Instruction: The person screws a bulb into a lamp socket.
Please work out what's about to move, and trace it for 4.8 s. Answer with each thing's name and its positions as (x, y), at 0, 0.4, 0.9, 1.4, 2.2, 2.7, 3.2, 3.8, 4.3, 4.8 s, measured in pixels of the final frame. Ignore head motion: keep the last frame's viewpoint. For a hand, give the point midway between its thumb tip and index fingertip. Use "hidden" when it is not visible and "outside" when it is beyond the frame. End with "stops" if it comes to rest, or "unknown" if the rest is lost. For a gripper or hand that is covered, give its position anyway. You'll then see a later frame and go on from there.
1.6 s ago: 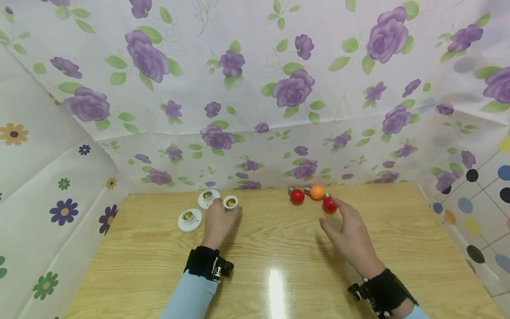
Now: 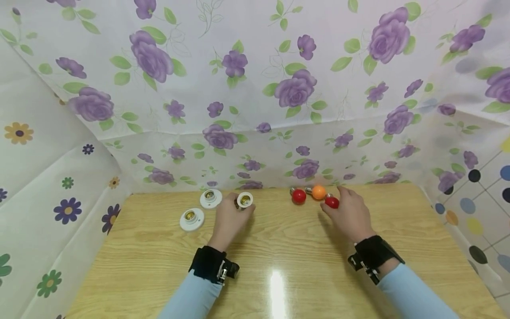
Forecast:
small white plug-in lamp socket: (245, 201) (252, 203) (253, 206) (252, 206) (262, 210) (264, 210) (270, 212) (270, 216) stops
red light bulb: (331, 202) (331, 200) (331, 201) (337, 199) (321, 194) (311, 193) (295, 198) (280, 206) (281, 209) (282, 209)
left hand: (247, 202) (253, 205) (254, 206) (253, 207) (264, 212) (265, 211) (269, 214) (271, 218) (275, 216) (276, 217)
right hand: (325, 196) (325, 197) (325, 204) (331, 200) (314, 193) (304, 193) (286, 199) (274, 205) (273, 210) (274, 210)

